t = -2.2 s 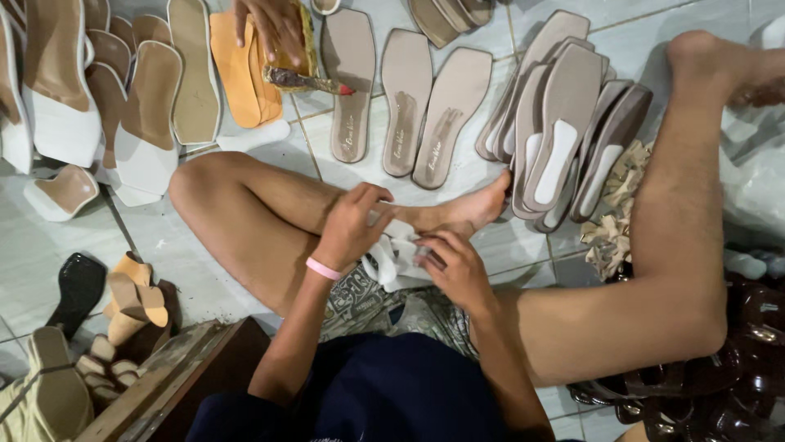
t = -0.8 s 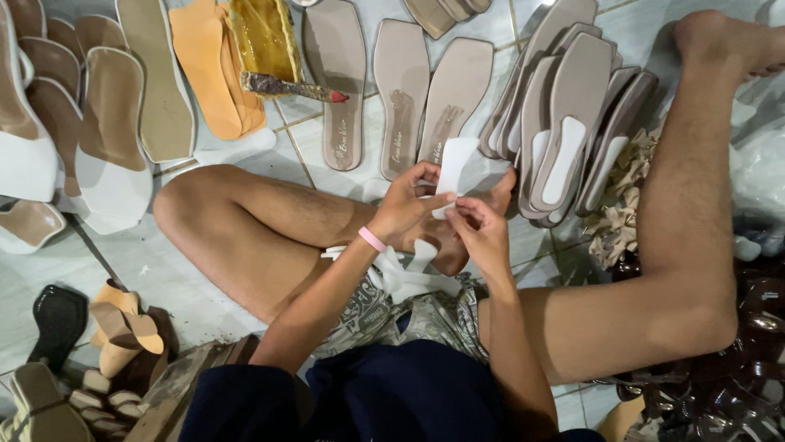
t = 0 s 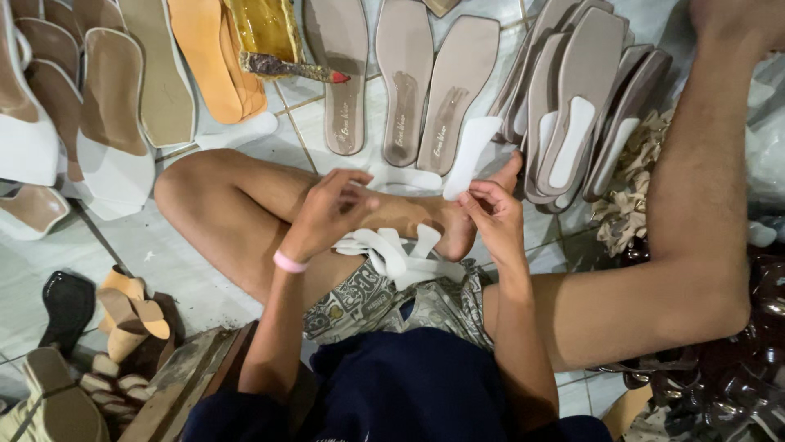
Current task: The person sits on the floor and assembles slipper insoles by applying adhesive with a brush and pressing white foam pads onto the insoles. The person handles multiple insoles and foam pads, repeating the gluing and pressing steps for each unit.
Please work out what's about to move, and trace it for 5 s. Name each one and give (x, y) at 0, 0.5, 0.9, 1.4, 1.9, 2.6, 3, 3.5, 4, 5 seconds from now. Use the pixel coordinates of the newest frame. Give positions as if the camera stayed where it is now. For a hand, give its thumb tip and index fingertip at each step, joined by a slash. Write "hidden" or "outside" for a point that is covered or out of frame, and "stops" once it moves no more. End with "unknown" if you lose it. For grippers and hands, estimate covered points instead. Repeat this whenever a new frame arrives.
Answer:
white foam pad: (471, 156) (471, 194) (520, 233) (535, 226) (505, 244) (419, 188) (391, 234) hidden hidden hidden
white foam pad: hidden (441, 278) (441, 278) (466, 268) (449, 260) (440, 244) (437, 236) (477, 235) (502, 253) (401, 275)
left hand: (373, 206)/(366, 181) (362, 258)/(356, 236) (430, 281)/(432, 274) (452, 283)/(454, 263) (452, 271)/(449, 234) (421, 169)/(412, 147) (390, 231)/(387, 214) (466, 288)/(458, 241) (407, 260)/(406, 238) (358, 257)/(352, 245)
right hand: (464, 197)/(463, 185) (483, 233)/(485, 221) (552, 262)/(549, 249) (567, 257)/(566, 242) (536, 271)/(531, 257) (448, 223)/(451, 208) (447, 230)/(450, 219) (496, 219)/(498, 212) (507, 236)/(511, 224) (419, 299)/(417, 278)

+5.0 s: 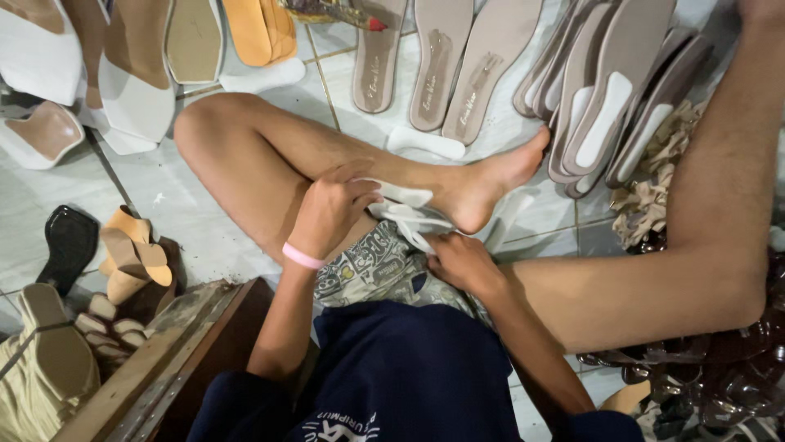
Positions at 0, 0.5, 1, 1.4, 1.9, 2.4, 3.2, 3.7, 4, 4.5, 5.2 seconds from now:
white foam pad: hidden hidden hidden hidden (385, 212) (406, 200) (455, 175) (530, 158) (545, 136) (504, 122) (492, 84)
white foam pad: (399, 193) (422, 152) (413, 104) (348, 242) (389, 177) stops
white foam pad: hidden hidden hidden hidden (362, 200) (376, 192) (326, 205) (323, 198) stops
white foam pad: hidden (396, 172) (396, 172) (396, 172) (396, 172) (396, 172) (396, 172) (408, 128) hidden hidden hidden
left hand: (378, 197)/(373, 183) (380, 156)/(379, 142) (361, 144)/(351, 134) (331, 226)/(336, 205) (352, 216)/(337, 196) (353, 188)/(346, 179) (329, 162)/(322, 139) (455, 170)/(444, 140) (450, 174)/(438, 159) (475, 153)/(473, 144) (449, 177)/(454, 136)
right hand: (430, 259)/(429, 240) (456, 214)/(455, 184) (457, 228)/(457, 208) (386, 224)/(398, 204) (389, 219)/(396, 210) (418, 206)/(413, 197) (463, 174)/(456, 157) (543, 159)/(540, 151) (540, 141)/(567, 118) (518, 119)/(521, 108) (516, 63)/(517, 54)

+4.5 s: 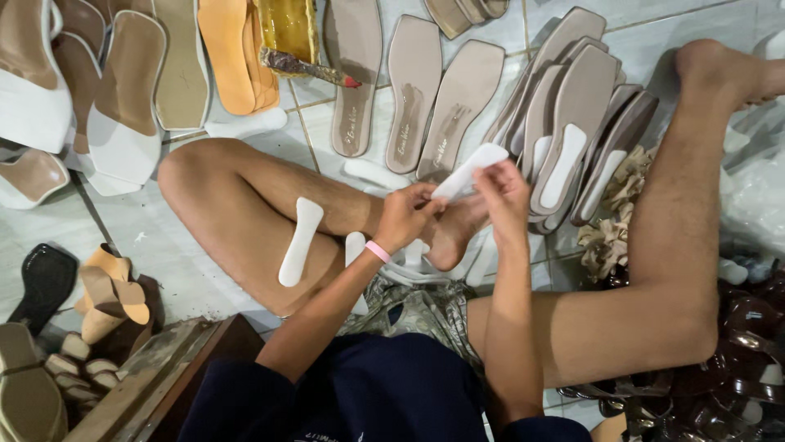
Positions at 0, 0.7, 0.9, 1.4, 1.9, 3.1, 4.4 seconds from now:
white foam pad: (469, 173) (459, 137) (453, 139) (450, 140) (448, 140) stops
left hand: (443, 201)/(442, 192) (419, 223)/(423, 185) (421, 218)/(424, 182) (421, 223)/(423, 184) (420, 216)/(424, 183) (423, 237)/(434, 188) (421, 214)/(426, 175)
right hand: (481, 171)/(484, 160) (479, 119)/(480, 111) (472, 119)/(473, 113) (468, 120)/(468, 114) (464, 119)/(465, 115) (459, 118)/(462, 114) (460, 113)/(466, 104)

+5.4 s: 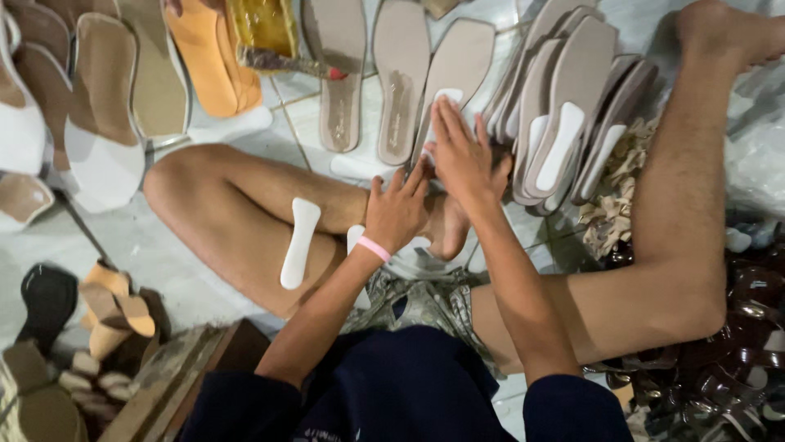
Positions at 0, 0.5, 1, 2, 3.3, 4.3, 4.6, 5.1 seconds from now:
left hand: (421, 206)/(421, 177) (420, 207)/(422, 167) (418, 204)/(421, 165) (433, 127)/(442, 94) (428, 136)/(436, 99) (422, 145)/(430, 109) (422, 153)/(432, 131) (296, 201)/(296, 190)
right hand: (429, 147)/(437, 106) (460, 152)/(470, 126) (437, 131)/(461, 86) (430, 166)/(445, 125) (443, 152)/(465, 110) (460, 189)/(457, 171) (449, 236)/(444, 215) (423, 256)/(422, 234)

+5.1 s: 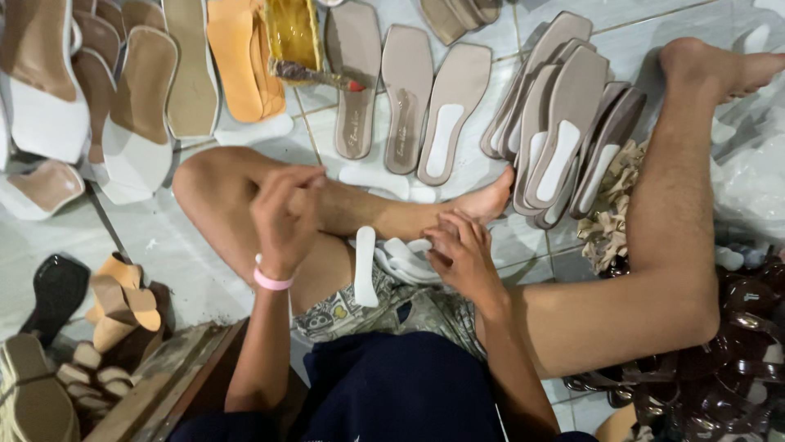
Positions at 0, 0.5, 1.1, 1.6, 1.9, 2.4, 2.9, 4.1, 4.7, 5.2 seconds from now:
white foam pad: (374, 179) (374, 179) (374, 179) (374, 179) (374, 179) (375, 166) (376, 150) (403, 179) (413, 171) (431, 117)
white foam pad: hidden (454, 195) (446, 206) (445, 211) (470, 238) (423, 251) stops
white foam pad: (411, 194) (411, 194) (411, 194) (411, 194) (411, 194) (411, 194) (407, 176) (377, 252) stops
left hand: (316, 185)/(318, 173) (347, 182)/(346, 167) (418, 198)/(425, 194) (425, 207)/(423, 187) (389, 190)/(379, 160) (367, 176)/(369, 173) (367, 164)/(361, 156) (400, 158)/(411, 162) (429, 184)/(406, 131) (383, 190)/(376, 162)
right hand: (429, 255)/(429, 233) (483, 215)/(482, 212) (482, 216)/(478, 216) (480, 218)/(475, 215) (498, 230)/(496, 224) (446, 213)/(452, 198) (430, 183)/(436, 179) (425, 211)/(426, 203) (432, 172)/(429, 156) (451, 92)/(455, 88)

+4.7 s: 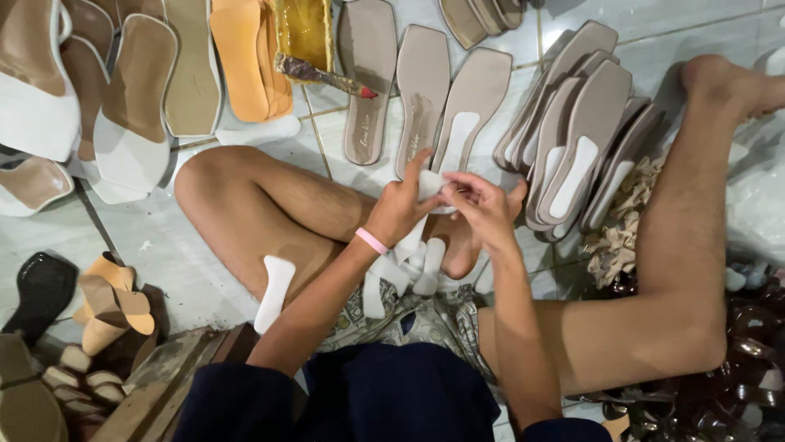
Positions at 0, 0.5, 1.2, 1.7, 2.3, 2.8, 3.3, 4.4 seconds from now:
white foam pad: (429, 190) (449, 132) (418, 128) stops
left hand: (446, 205)/(425, 148) (397, 207)/(391, 178) (418, 215)/(403, 176) (418, 214)/(404, 175) (420, 213)/(404, 174) (421, 212)/(402, 173) (421, 213)/(402, 177) (419, 213)/(404, 180)
right hand: (449, 192)/(446, 173) (473, 108)/(476, 103) (430, 100)/(436, 93) stops

